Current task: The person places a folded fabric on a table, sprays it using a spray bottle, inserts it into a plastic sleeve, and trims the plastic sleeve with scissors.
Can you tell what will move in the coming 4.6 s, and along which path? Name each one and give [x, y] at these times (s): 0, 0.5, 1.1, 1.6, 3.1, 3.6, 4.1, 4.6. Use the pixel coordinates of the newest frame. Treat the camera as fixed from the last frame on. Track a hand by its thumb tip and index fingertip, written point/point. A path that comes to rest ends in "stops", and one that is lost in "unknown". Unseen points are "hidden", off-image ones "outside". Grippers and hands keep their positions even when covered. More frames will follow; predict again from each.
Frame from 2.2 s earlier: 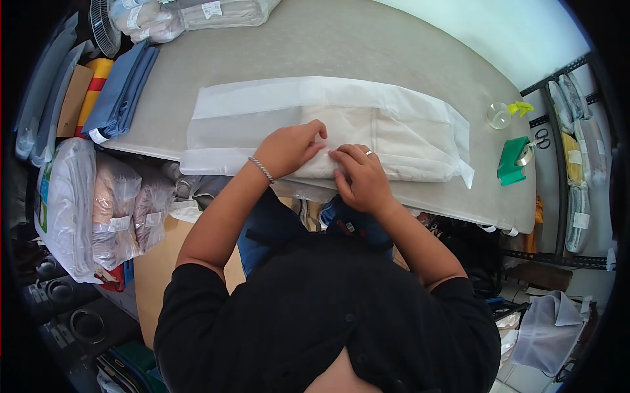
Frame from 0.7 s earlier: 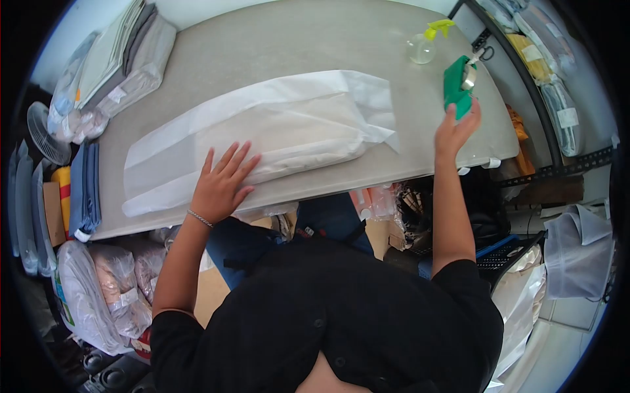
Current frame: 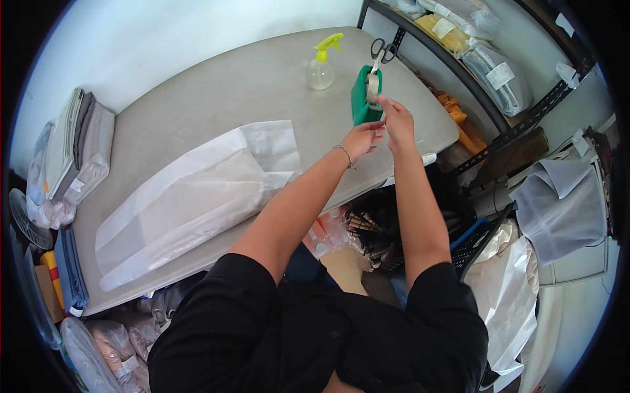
translucent plastic sleeve with folded cream fabric: [197, 201] [197, 201] [197, 201] [197, 201] [182, 207] [178, 210] [187, 203] [187, 204]
strip of clear tape: [381, 110] [378, 164] [361, 182] [201, 217] [191, 224] [186, 226] hidden hidden
left hand: [375, 132]/[384, 127] [374, 109]/[385, 120] [348, 139]/[352, 128] [165, 226]/[140, 223] [184, 238]/[173, 217] [178, 257]/[156, 237] [219, 175]/[211, 150] [216, 179]/[205, 154]
right hand: [380, 96]/[375, 99] [385, 193]/[379, 194] [370, 210]/[368, 212] [241, 190]/[244, 173] [220, 217]/[210, 202] [233, 212]/[230, 186] [213, 162]/[212, 142] [215, 168]/[213, 143]

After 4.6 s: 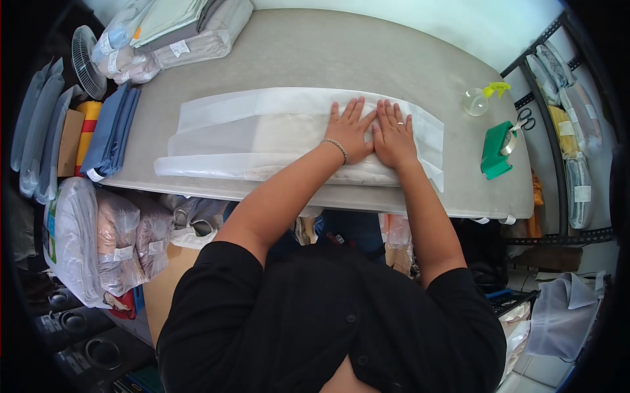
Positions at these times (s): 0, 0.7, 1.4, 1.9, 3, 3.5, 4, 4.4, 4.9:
translucent plastic sleeve with folded cream fabric: [307, 134] [306, 132] [306, 134] [314, 137] [295, 139] [294, 148] [295, 149] [289, 148] [302, 142]
left hand: [372, 132]/[370, 103] [347, 121]/[344, 90] [344, 152]/[348, 115] [350, 181]/[361, 151] [162, 151]/[160, 160] [183, 210]/[187, 217] [176, 196]/[186, 203] [190, 219]/[194, 225] [183, 214]/[187, 226]
right hand: [375, 122]/[382, 100] [376, 113]/[365, 93] [372, 135]/[364, 105] [373, 149]/[364, 113] [352, 163]/[360, 132] [371, 139]/[368, 104] [327, 133]/[325, 104] [280, 187]/[271, 157] [513, 164]/[510, 170]

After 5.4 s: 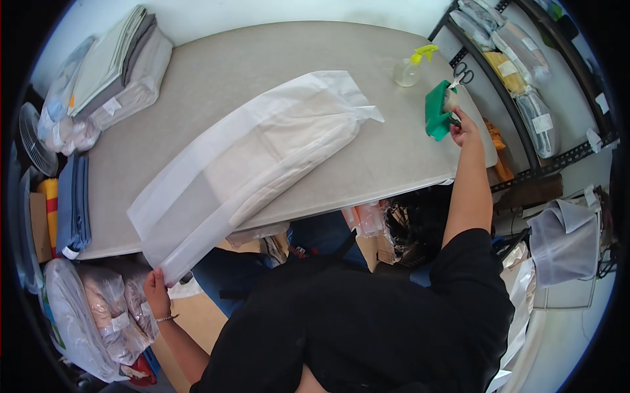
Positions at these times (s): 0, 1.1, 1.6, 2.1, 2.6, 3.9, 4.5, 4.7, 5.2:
translucent plastic sleeve with folded cream fabric: [251, 159] [240, 171] [226, 177] [224, 180] [221, 181] [229, 179] [223, 181] [223, 180] [243, 168]
strip of clear tape: [453, 110] [440, 138] [258, 176] [209, 218] [205, 222] [217, 217] hidden hidden hidden
left hand: [156, 265]/[164, 278] [158, 267]/[164, 276] [155, 264]/[166, 273] [156, 264]/[166, 279] [155, 265]/[165, 280] [154, 266]/[164, 279] [156, 268]/[165, 281] [156, 268]/[165, 281] [139, 283]/[151, 282]
right hand: [455, 102]/[451, 108] [440, 132]/[441, 138] [260, 168]/[278, 165] [208, 212]/[224, 197] [204, 216]/[218, 202] [241, 190]/[246, 166] [210, 247]/[190, 233] [226, 238]/[204, 223] [398, 80]/[393, 71]

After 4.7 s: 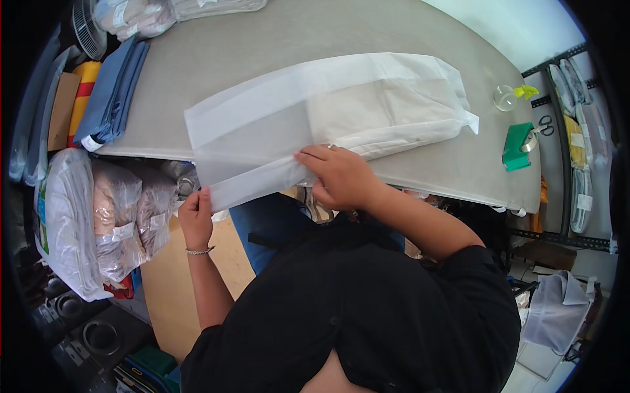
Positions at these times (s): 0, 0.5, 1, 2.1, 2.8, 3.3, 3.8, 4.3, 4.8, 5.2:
translucent plastic sleeve with folded cream fabric: [330, 116] [338, 112] [335, 116] [328, 126] [327, 125] [325, 128] [323, 126] [308, 118] [329, 108] [370, 94]
black-handled scissors: [541, 128] [541, 128] [541, 127] [313, 234] [303, 231] [294, 216] [266, 188] [243, 169] [244, 156] [217, 130]
translucent plastic offcut: hidden hidden hidden hidden hidden hidden hidden [214, 173] [217, 172] [246, 177]
left hand: [204, 185]/[208, 203] [169, 196]/[183, 198] [246, 194]/[267, 193] [278, 186]/[287, 183] [274, 185]/[286, 187] [273, 192]/[285, 193] [272, 196]/[281, 192] [260, 186]/[264, 177] [267, 191]/[266, 174] [281, 203]/[277, 187]
right hand: [320, 179]/[300, 153] [508, 105]/[507, 96] [544, 124]/[542, 118] [316, 252]/[322, 255] [305, 241]/[314, 252] [295, 224]/[306, 240] [264, 187]/[279, 202] [242, 159]/[260, 175] [227, 138]/[230, 140] [208, 118]/[213, 130]

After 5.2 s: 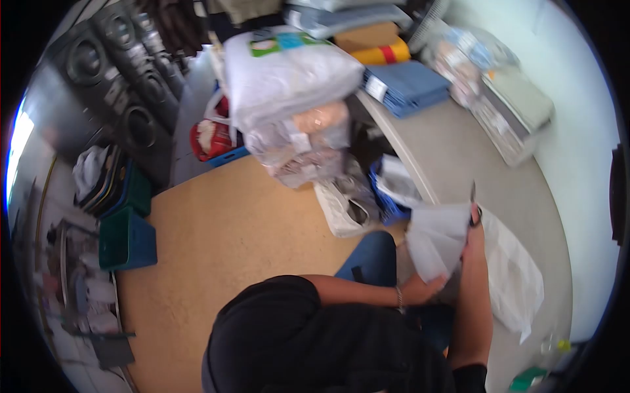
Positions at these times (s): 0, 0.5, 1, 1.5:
translucent plastic sleeve with folded cream fabric: [510, 270] [492, 269] stops
black-handled scissors: [474, 206] [541, 311] outside [538, 391]
translucent plastic offcut: [437, 239] [343, 196] hidden hidden
left hand: [435, 271]/[441, 262] [362, 206]/[362, 210] [399, 177]/[396, 172] [431, 225]/[430, 227]
right hand: [477, 197]/[457, 200] [535, 322]/[528, 322] outside unknown

